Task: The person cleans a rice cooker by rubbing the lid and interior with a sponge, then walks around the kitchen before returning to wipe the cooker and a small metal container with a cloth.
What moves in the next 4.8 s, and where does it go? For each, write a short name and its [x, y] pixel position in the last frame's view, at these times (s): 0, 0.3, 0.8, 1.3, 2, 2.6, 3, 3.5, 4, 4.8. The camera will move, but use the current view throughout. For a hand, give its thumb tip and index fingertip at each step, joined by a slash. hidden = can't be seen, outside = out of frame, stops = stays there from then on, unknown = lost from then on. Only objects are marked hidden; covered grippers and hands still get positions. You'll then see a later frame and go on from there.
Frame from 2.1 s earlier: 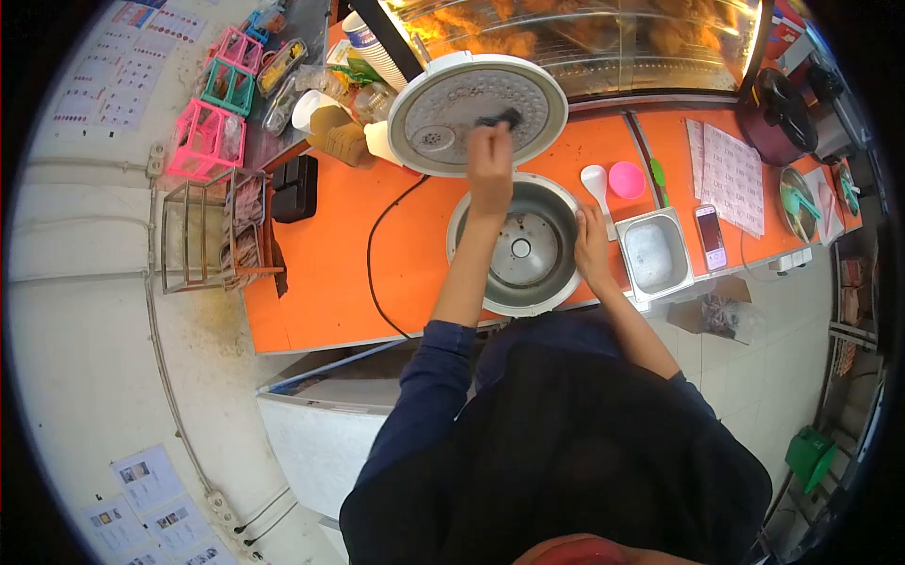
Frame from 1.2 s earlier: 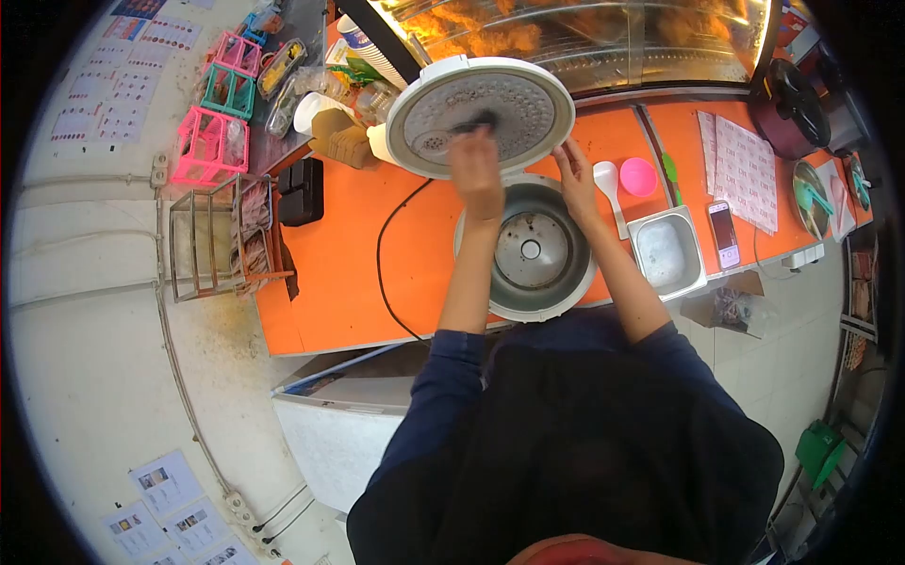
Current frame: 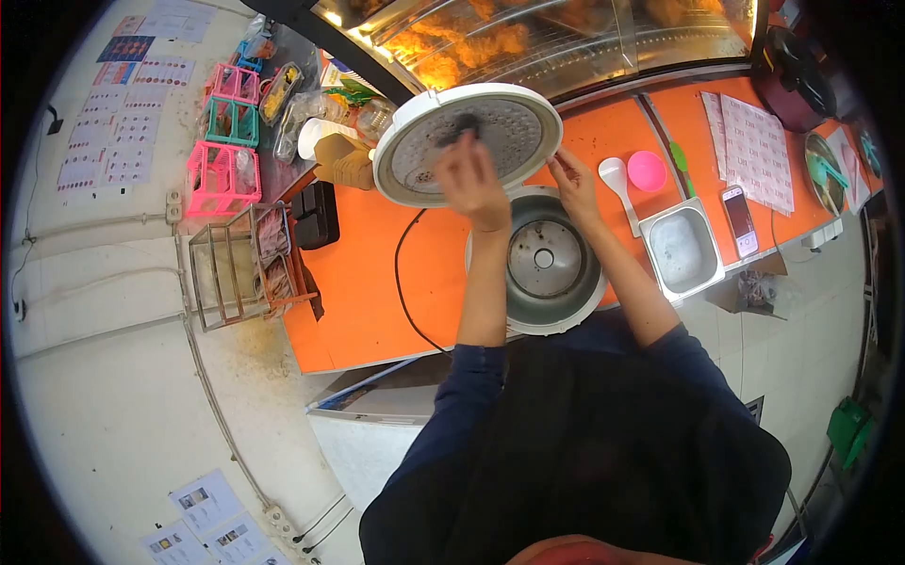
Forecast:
dark scouring sponge: [461, 129] [435, 132] [494, 116] [506, 120] [517, 132] [488, 202] [480, 128] [411, 161] [423, 180] [437, 181]
white rice cooker with hinged lid: [534, 239] [535, 238] [533, 238] [535, 238] [537, 238] [524, 247] [524, 247] [516, 250] stops
left hand: [466, 147]/[454, 137] [447, 151]/[432, 141] [506, 141]/[507, 124] [512, 141]/[509, 126] [515, 157]/[512, 140] [498, 208]/[489, 197] [366, 203]/[369, 183] [372, 190]/[388, 161] [368, 189]/[384, 163] [375, 183]/[389, 160]

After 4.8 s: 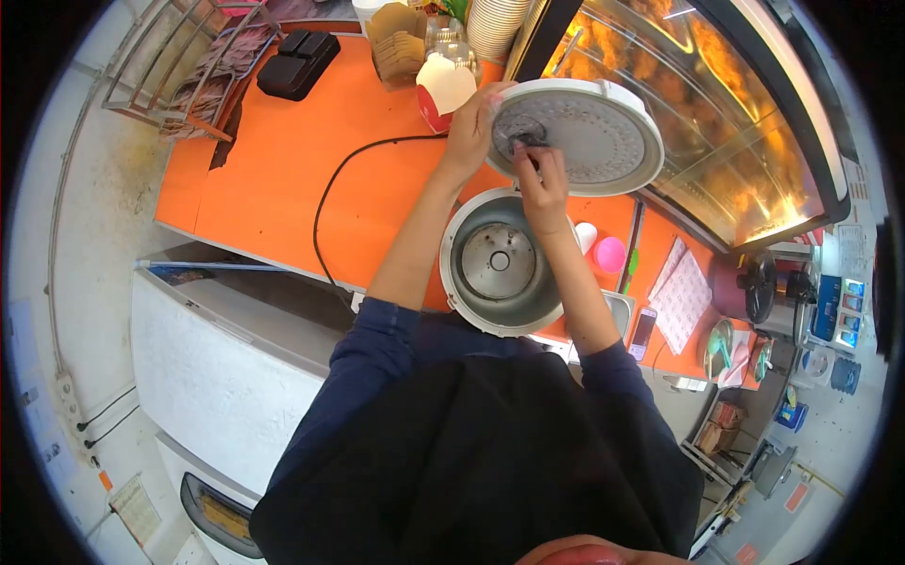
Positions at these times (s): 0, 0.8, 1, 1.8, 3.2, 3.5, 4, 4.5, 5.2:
dark scouring sponge: [529, 141] [541, 140] [546, 138] [548, 146] [590, 115] [568, 115] [601, 120] [586, 128] [582, 114]
right hand: [520, 159]/[516, 146] [526, 149]/[529, 147] [534, 146]/[538, 148] [531, 146]/[537, 151] [597, 128]/[601, 134] [562, 122]/[568, 120] [604, 128]/[611, 136] [567, 134]/[573, 132] [571, 123]/[577, 119]

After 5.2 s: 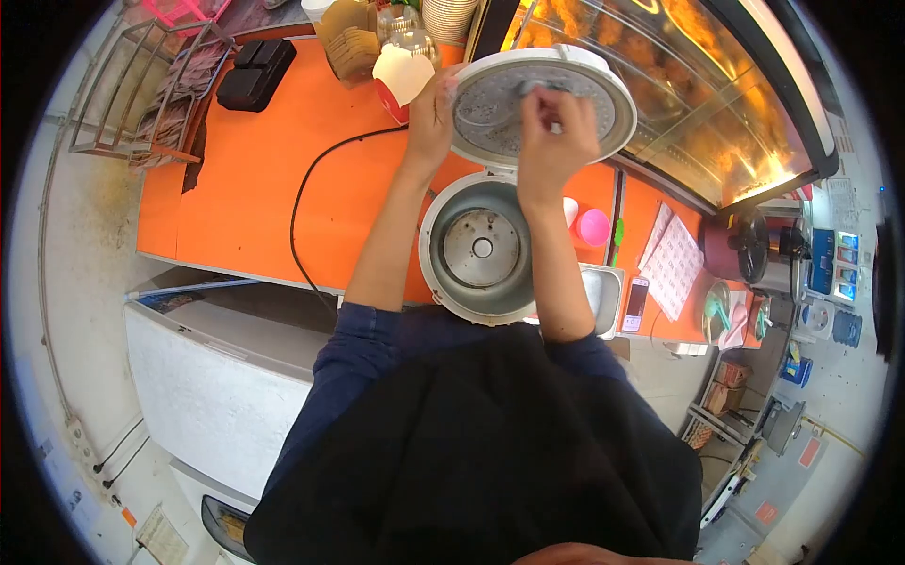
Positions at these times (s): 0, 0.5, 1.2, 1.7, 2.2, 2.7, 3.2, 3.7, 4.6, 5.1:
dark scouring sponge: [543, 89] [554, 84] [491, 95] [485, 101] [471, 138] [512, 158] [467, 129] [468, 127] [514, 124] [522, 145]
white rice cooker with hinged lid: [492, 227] [490, 230] [490, 238] [489, 237] [495, 237] [501, 233] [505, 233] [515, 231] stops
right hand: [532, 100]/[538, 96] [515, 87]/[521, 86] [472, 111]/[480, 103] [469, 119]/[471, 110] [478, 155]/[472, 142] [520, 180]/[518, 171] [474, 157]/[471, 144] [474, 157]/[470, 144] [528, 137]/[536, 131] [517, 164]/[522, 156]

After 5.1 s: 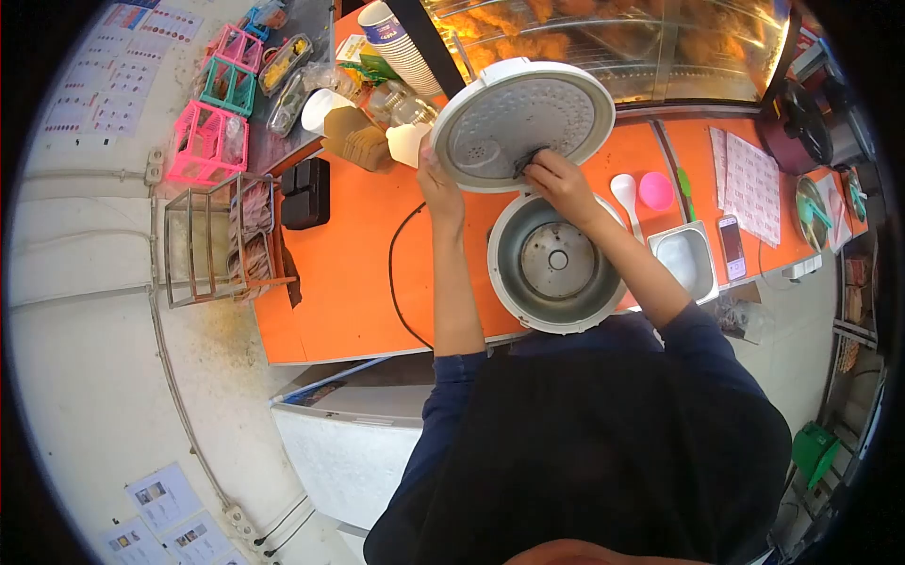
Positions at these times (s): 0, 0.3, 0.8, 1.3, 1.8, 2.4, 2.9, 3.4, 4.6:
dark scouring sponge: [526, 162] [523, 170] [497, 165] [563, 150] [523, 166] [529, 166] [536, 145] [515, 178] [519, 138]
white rice cooker with hinged lid: [553, 242] [554, 241] [557, 240] [559, 237] [575, 232] [587, 221] [591, 219] [592, 214] [593, 212]
left hand: [423, 149]/[444, 129] [422, 143]/[443, 123] [425, 146]/[452, 125] [425, 154]/[444, 127] [425, 177]/[433, 149] [445, 217]/[445, 194] [442, 220]/[447, 194] [444, 209]/[433, 178] [447, 213]/[442, 189]
right hand: [533, 181]/[531, 172] [525, 184]/[527, 176] [511, 176]/[513, 170] [566, 156]/[572, 151] [529, 181]/[531, 174] [540, 173]/[537, 162] [547, 151]/[545, 141] [526, 179]/[523, 172] [529, 147]/[530, 145]

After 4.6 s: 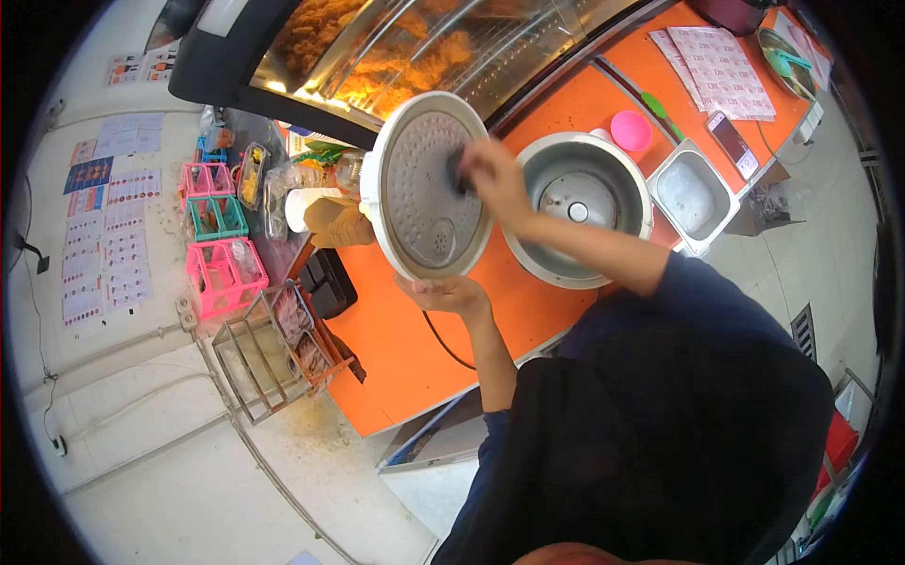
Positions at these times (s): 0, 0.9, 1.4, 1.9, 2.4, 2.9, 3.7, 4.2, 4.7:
dark scouring sponge: [457, 171] [419, 149] [445, 142] [469, 140] [442, 147] [446, 170] [422, 219] [440, 256] [455, 214]
left hand: [416, 286]/[411, 257] [425, 290]/[414, 258] [429, 292]/[432, 261] [432, 287]/[422, 253] [440, 291]/[434, 260] [428, 289]/[424, 257] [432, 284]/[424, 248] [424, 278]/[430, 248] [424, 279]/[417, 246]
right hand: [471, 173]/[470, 172] [422, 133]/[422, 129] [450, 128]/[451, 124] [474, 131]/[473, 126] [453, 133]/[450, 125] [443, 171]/[444, 167] [434, 224]/[429, 215] [463, 249]/[453, 252] [470, 210]/[462, 207]

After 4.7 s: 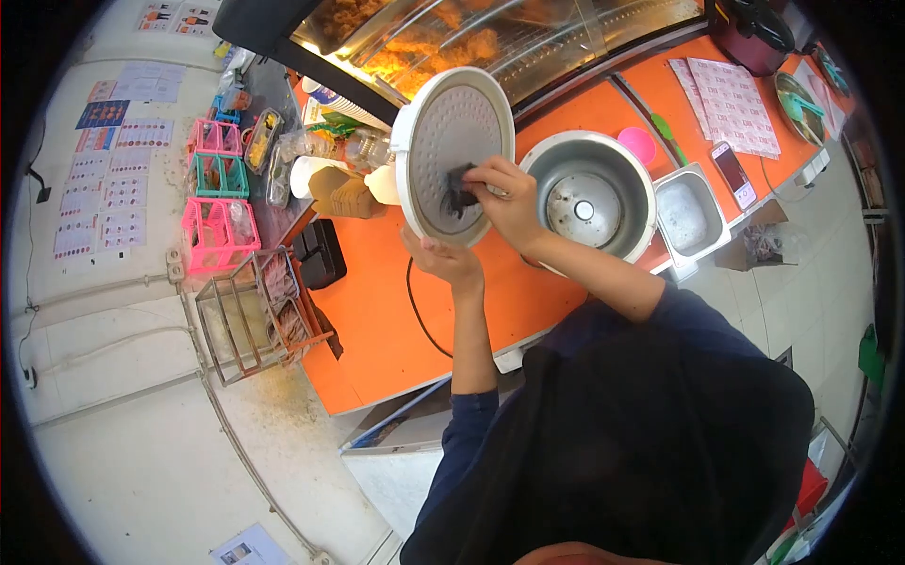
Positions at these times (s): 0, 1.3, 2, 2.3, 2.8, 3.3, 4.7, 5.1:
dark scouring sponge: [460, 188] [462, 201] [497, 156] [494, 156] [493, 160] [497, 130] [475, 106] [477, 96]
right hand: [474, 187]/[468, 181] [482, 202]/[477, 197] [512, 162]/[508, 155] [500, 155]/[503, 152] [499, 161]/[500, 154] [500, 135]/[501, 129] [482, 120]/[483, 109] [480, 120]/[485, 98]

